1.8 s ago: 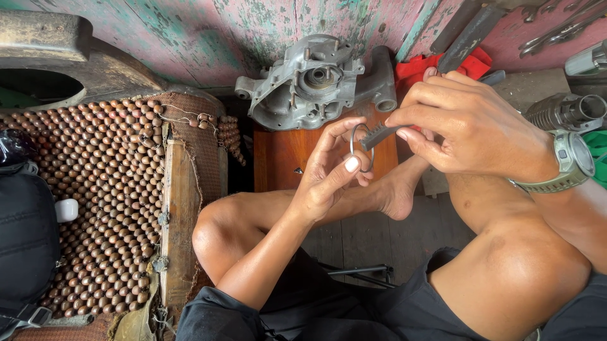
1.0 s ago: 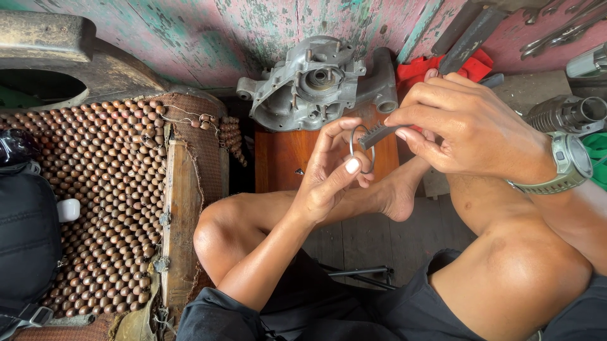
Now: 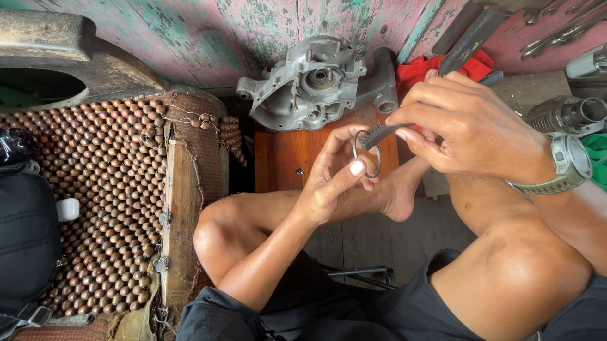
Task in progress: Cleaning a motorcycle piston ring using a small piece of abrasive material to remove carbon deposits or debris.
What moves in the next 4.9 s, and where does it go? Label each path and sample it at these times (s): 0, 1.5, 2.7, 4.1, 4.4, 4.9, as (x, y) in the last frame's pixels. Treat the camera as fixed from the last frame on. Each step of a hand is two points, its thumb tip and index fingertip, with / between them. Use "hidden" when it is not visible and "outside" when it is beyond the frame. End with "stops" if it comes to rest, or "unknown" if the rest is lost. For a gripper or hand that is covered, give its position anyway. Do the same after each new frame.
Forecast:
left hand: (362, 165)/(368, 134) (358, 161)/(373, 144) (351, 160)/(374, 148) (349, 153)/(377, 149) (346, 151)/(373, 146) (350, 153)/(377, 158)

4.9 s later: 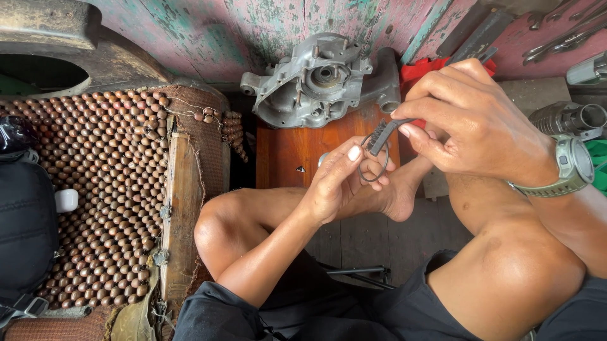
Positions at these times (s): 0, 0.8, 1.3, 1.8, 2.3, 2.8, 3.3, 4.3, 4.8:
left hand: (357, 150)/(382, 157) (348, 146)/(374, 144) (351, 146)/(381, 147) (348, 147)/(379, 146) (354, 147)/(382, 156) (351, 149)/(382, 148) (353, 150)/(381, 157) (350, 153)/(375, 137) (354, 156)/(375, 138)

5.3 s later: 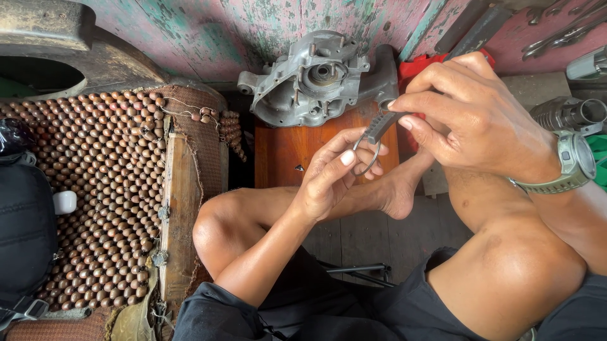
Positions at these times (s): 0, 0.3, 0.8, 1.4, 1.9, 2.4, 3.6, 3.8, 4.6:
small dark cleaning brush: (389, 119) (387, 120) (386, 122) (384, 123) (382, 129) (381, 136) (382, 130) (383, 137) (384, 136)
left hand: (349, 159)/(373, 134) (349, 159)/(373, 132) (356, 156)/(372, 130) (355, 158)/(367, 119) stops
right hand: (405, 116)/(395, 109) (403, 117)/(393, 110) (400, 120)/(391, 110) (397, 121)/(388, 113) (394, 127)/(384, 118) (394, 132)/(381, 124) (391, 131)/(382, 121) (392, 135)/(380, 126) (390, 136)/(379, 126)

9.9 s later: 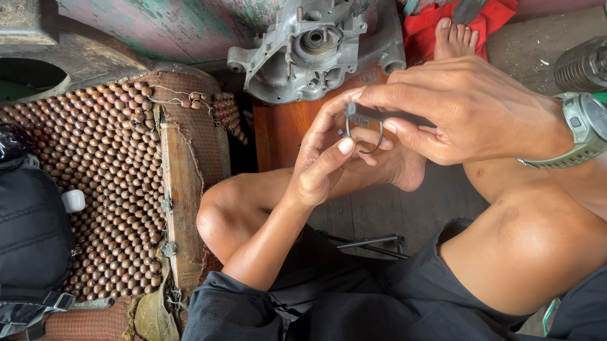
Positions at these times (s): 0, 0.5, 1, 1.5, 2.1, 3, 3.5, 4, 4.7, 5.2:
right hand: (391, 115)/(363, 99) (389, 110)/(362, 94) (389, 106)/(359, 90) (387, 108)/(359, 91) (389, 111)/(357, 93) (397, 103)/(361, 91) (391, 108)/(361, 92) stops

